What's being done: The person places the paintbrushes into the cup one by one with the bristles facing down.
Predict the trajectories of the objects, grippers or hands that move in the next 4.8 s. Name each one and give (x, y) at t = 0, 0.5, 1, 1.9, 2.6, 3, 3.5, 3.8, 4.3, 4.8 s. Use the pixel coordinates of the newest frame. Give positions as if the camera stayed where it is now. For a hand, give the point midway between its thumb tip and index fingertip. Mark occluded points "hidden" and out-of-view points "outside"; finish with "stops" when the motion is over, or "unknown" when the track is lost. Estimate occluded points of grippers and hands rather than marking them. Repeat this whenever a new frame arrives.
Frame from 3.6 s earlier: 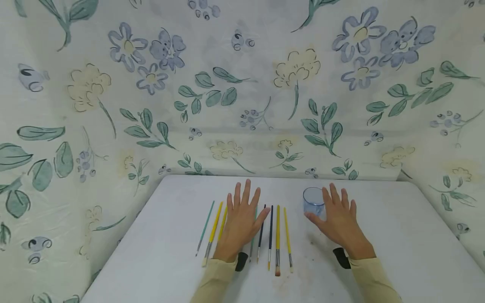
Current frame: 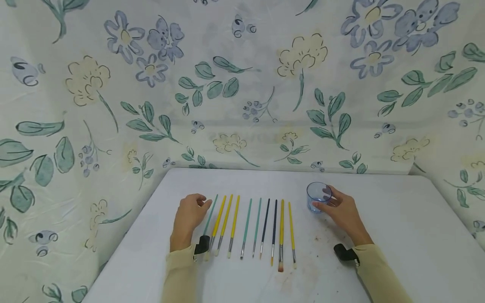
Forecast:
thin teal paintbrush: (209, 220) (209, 220) (207, 220) (205, 220) (208, 213) (214, 208) (227, 200) (246, 195) (267, 174) (282, 167)
left hand: (197, 200) (197, 210) (196, 215) (195, 214) (197, 204) (200, 198) (213, 195) (228, 187) (251, 169) (266, 162)

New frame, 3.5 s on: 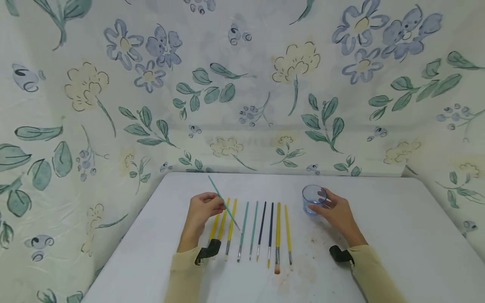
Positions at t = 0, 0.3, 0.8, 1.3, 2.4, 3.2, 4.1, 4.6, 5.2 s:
thin teal paintbrush: (224, 203) (243, 197) (263, 176) (278, 170) (301, 180) (306, 183) stops
left hand: (210, 198) (225, 190) (247, 172) (262, 165) (285, 173) (292, 178) (260, 177) (222, 180) (206, 187)

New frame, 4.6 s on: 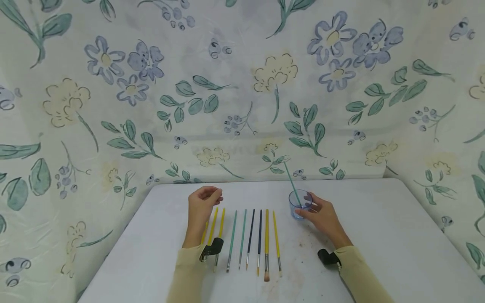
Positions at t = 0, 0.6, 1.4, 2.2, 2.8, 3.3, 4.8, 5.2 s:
thick yellow paintbrush: (203, 239) (203, 239) (203, 239) (200, 241) (199, 241) (198, 234) (223, 210) (231, 208)
left hand: (209, 189) (193, 196) (193, 214) (194, 222) (193, 222) (191, 213) (203, 190) (208, 188)

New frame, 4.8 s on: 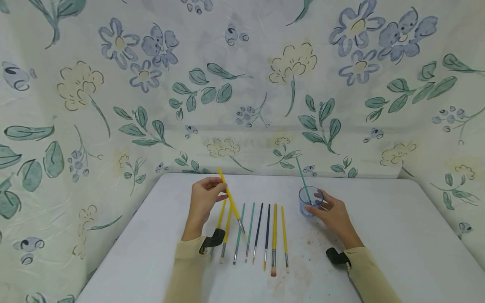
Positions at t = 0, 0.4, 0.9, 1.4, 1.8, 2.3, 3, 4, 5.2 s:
thick yellow paintbrush: (233, 203) (240, 202) (255, 197) (265, 180) (274, 172) (284, 173) (295, 184) stops
left hand: (213, 182) (218, 181) (230, 178) (240, 163) (250, 156) (261, 159) (272, 167) (266, 172) (211, 193)

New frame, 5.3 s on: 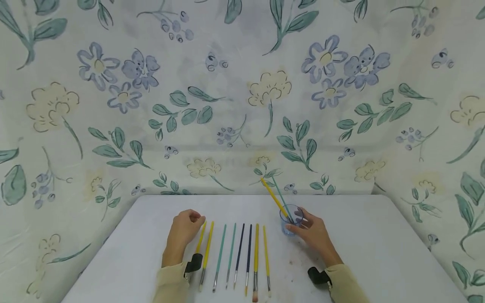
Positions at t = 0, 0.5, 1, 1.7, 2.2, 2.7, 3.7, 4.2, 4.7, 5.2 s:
slim yellow paintbrush: (199, 252) (199, 252) (199, 252) (199, 252) (199, 251) (196, 250) (209, 230) (214, 228) (224, 222) (233, 212)
left hand: (191, 217) (190, 226) (190, 228) (190, 236) (189, 237) (189, 236) (197, 217) (201, 213) (206, 206) (214, 201)

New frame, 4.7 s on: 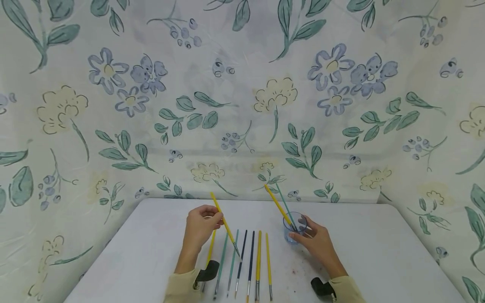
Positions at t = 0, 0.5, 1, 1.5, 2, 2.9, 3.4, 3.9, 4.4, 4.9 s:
slim yellow paintbrush: (227, 227) (236, 217) (251, 207) (263, 201) (274, 202) (281, 209) stops
left hand: (209, 210) (218, 206) (231, 197) (243, 192) (254, 194) (261, 200) (250, 202) (214, 211) (203, 230) (202, 239)

